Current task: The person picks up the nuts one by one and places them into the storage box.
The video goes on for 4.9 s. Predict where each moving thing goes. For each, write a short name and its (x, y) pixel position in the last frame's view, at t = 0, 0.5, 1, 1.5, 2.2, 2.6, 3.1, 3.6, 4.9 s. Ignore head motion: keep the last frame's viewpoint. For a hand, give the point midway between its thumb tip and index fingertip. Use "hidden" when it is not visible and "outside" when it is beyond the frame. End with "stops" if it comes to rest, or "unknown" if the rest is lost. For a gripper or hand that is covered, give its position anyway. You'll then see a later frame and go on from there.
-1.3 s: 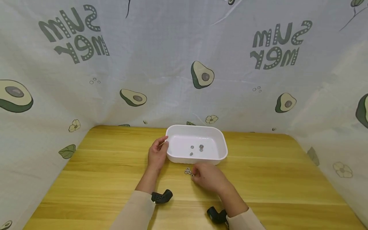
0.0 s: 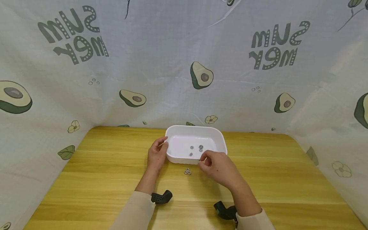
small silver hex nut: (200, 161) (199, 160) (200, 156) (191, 150) (187, 153) stops
right hand: (207, 166) (207, 165) (208, 160) (198, 153) (195, 148) (197, 146) (196, 152) (195, 168) (198, 174)

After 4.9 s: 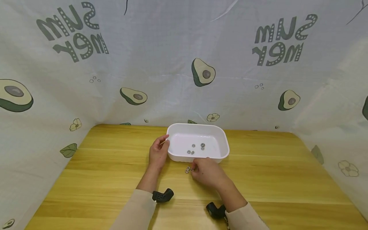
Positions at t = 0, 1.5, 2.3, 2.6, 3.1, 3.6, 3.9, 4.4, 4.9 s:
small silver hex nut: (191, 170) (196, 160) (191, 144) (189, 142) (188, 146) stops
right hand: (199, 173) (204, 163) (199, 146) (196, 144) (194, 141) (196, 142) (195, 146) (195, 150) (196, 169)

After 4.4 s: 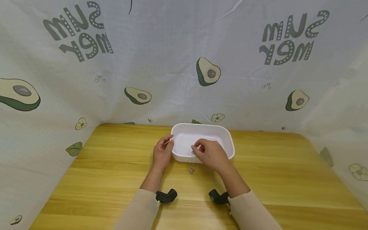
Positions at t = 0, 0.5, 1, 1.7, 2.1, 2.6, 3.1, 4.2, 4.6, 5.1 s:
small silver hex nut: (192, 169) (192, 169) (193, 172) (193, 172) (196, 169) (201, 158) (203, 156) (206, 148) (203, 147) (203, 153)
right hand: (200, 151) (200, 170) (200, 175) (200, 176) (203, 172) (208, 163) (210, 159) (214, 150) (211, 146) (211, 145)

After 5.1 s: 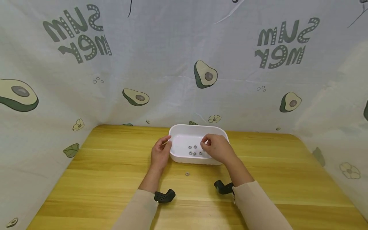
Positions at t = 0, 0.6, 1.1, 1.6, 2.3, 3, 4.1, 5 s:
small silver hex nut: (187, 174) (187, 174) (187, 174) (188, 173) (187, 176) (188, 171) (202, 138) (202, 147)
right hand: (208, 146) (203, 156) (195, 173) (194, 175) (194, 178) (195, 174) (210, 140) (210, 138)

